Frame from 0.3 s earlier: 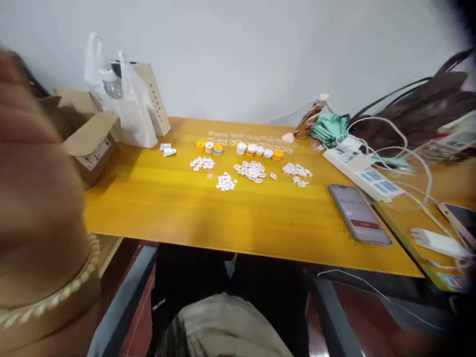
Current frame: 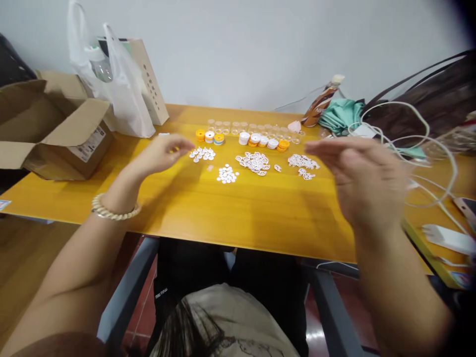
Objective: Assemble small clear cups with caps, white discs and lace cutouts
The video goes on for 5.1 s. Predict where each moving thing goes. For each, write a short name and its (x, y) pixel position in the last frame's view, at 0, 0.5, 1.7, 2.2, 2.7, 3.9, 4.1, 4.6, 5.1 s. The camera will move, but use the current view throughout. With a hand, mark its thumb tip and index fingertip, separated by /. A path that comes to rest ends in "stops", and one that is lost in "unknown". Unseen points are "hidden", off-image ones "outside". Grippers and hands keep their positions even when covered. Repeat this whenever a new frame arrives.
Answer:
orange round cap: (200, 133) (200, 133) (200, 133) (200, 133) hidden (248, 183) (247, 182) (250, 186) (252, 187)
left hand: (190, 148)/(193, 145) (205, 160)/(204, 162) (231, 169)/(233, 162) (223, 178)/(226, 165) (212, 145)/(214, 138) (249, 187)/(256, 172) (250, 187)/(254, 176) (251, 190)/(259, 180) (253, 192)/(262, 179)

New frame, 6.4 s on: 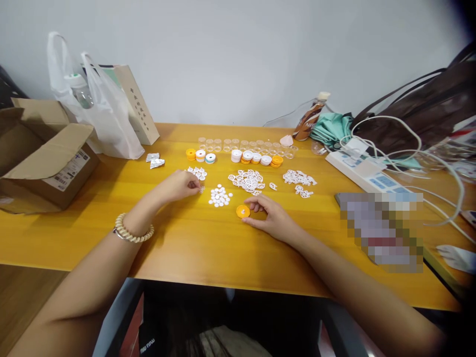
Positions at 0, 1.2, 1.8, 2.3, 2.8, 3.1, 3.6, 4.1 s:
tiny translucent gear: (202, 187) hidden hidden hidden hidden (244, 210) stops
left hand: (200, 189)/(200, 190) (246, 210)/(247, 208) (242, 211)/(242, 209) (244, 211)/(245, 211) (243, 212)/(245, 209) (235, 219)/(245, 211) (233, 219)/(245, 209) (231, 219)/(246, 209)
right hand: (245, 218)/(245, 205) (248, 207)/(248, 210) (252, 205)/(250, 205) (246, 218)/(247, 209) (248, 216)/(248, 209) stops

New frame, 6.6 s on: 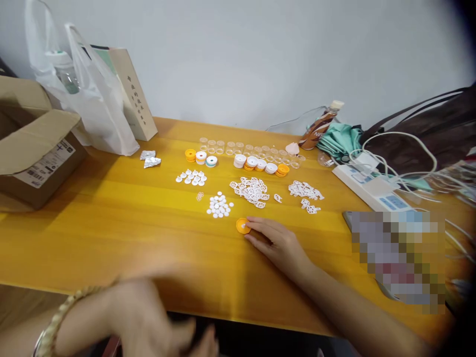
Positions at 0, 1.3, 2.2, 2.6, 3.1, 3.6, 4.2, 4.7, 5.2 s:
small white disc: hidden (213, 210) (231, 223) (240, 229) (239, 228) (239, 228) (240, 228) hidden hidden
small white disc: hidden hidden hidden hidden hidden hidden (223, 200) (251, 225) (253, 225)
left hand: (169, 290)/(184, 283) (213, 214)/(210, 216) (235, 230)/(234, 232) (233, 232)/(238, 232) (222, 213)/(231, 211) (221, 201)/(225, 200) (224, 199)/(223, 199) (249, 221)/(249, 225) (241, 229)/(246, 225)
right hand: (251, 235)/(244, 226) (245, 234)/(242, 222) (244, 237)/(240, 223) (244, 237)/(240, 223) (244, 237)/(241, 223) (245, 236)/(239, 219) (249, 232)/(247, 215) (254, 233)/(251, 227) (256, 228)/(251, 225)

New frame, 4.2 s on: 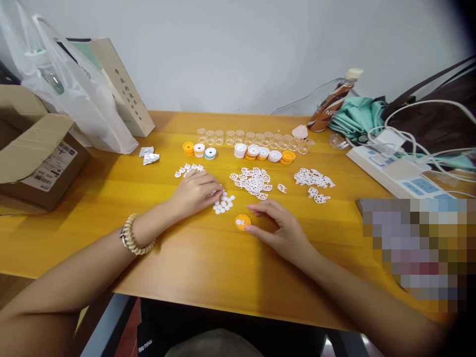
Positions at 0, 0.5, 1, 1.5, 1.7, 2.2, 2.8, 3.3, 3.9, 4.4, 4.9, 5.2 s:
orange round cap: (243, 222) (243, 225) (243, 223) (244, 221) (243, 221) (244, 221) (246, 230) (249, 232) (243, 233) (242, 229) (244, 219) (246, 211)
small white disc: (239, 222) hidden hidden hidden hidden hidden (243, 226) (244, 232) (242, 233) (239, 233) (241, 222) hidden
small white disc: (222, 193) (249, 220) (253, 219) (247, 224) (246, 223) (245, 225) (247, 234) (246, 229) (242, 229) (242, 225) (246, 215) (247, 207)
left hand: (222, 193)/(222, 193) (247, 215)/(247, 219) (240, 223)/(246, 219) (237, 228)/(240, 225) (237, 228)/(240, 224) (237, 227)/(241, 224) (237, 229)/(242, 224) (245, 239)/(245, 234) (239, 232)/(238, 233) (236, 233)/(243, 235) (241, 224)/(242, 217) (241, 213)/(243, 205)
right hand: (249, 226)/(246, 209) (253, 228)/(248, 222) (256, 222)/(251, 218) (252, 225)/(244, 223) (252, 224)/(244, 221) (254, 236)/(245, 226) (250, 239)/(246, 221) (243, 243)/(245, 232) (243, 239)/(242, 233) (248, 237)/(244, 224) (250, 224)/(250, 211) (247, 209)/(246, 205)

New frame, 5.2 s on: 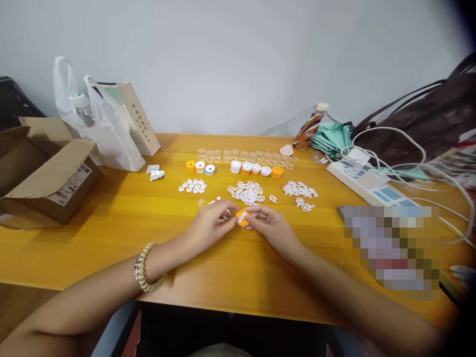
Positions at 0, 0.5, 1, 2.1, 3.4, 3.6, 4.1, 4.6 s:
white round cap: (236, 164) (236, 164) (236, 164) (236, 164) (233, 196) (235, 201) (238, 212) (238, 212)
small white disc: hidden hidden hidden (236, 221) (244, 213) (243, 213) hidden hidden
small white disc: (244, 214) (242, 214) (243, 215) (239, 213) (249, 206) (248, 206) hidden hidden
left hand: (238, 219)/(240, 213) (238, 217)/(234, 217) (237, 220)/(238, 221) (238, 218)/(232, 212) (230, 199)/(238, 187) (232, 205)/(239, 194) (239, 216)/(246, 201) (239, 218)/(245, 203)
right hand: (243, 216)/(243, 213) (242, 214)/(242, 214) (241, 217)/(243, 215) (239, 227)/(239, 210) (247, 218)/(246, 202) (246, 219)/(245, 204) (243, 222)/(241, 207) (244, 221)/(242, 206)

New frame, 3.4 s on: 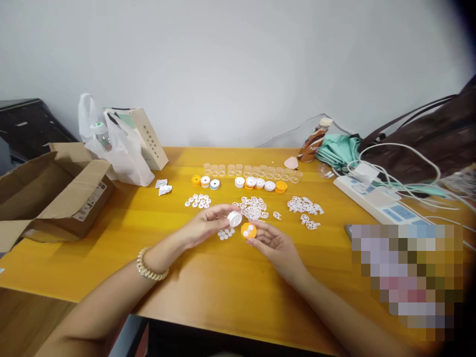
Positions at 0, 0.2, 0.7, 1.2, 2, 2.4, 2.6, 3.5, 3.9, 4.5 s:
orange round cap: (248, 231) (247, 231) (248, 235) (248, 235) (245, 237) (248, 238) (248, 240) (243, 245) (243, 246) (245, 238)
white round cap: (234, 218) (237, 222) (240, 233) (240, 233) (242, 235) (244, 236) (244, 238) (240, 241) (241, 243) (232, 235)
left hand: (232, 222)/(240, 209) (234, 227)/(241, 215) (240, 238)/(248, 222) (241, 240)/(247, 224) (243, 244)/(248, 226) (243, 245)/(249, 230) (241, 246)/(249, 229) (239, 247)/(245, 235) (241, 250)/(246, 237) (230, 246)/(238, 235)
right hand: (249, 240)/(248, 223) (248, 241)/(247, 224) (245, 244)/(243, 227) (246, 243)/(244, 226) (245, 245)/(243, 228) (246, 247)/(249, 231) (245, 248)/(249, 234) (244, 250)/(238, 237) (244, 251)/(239, 238) (247, 246)/(243, 231)

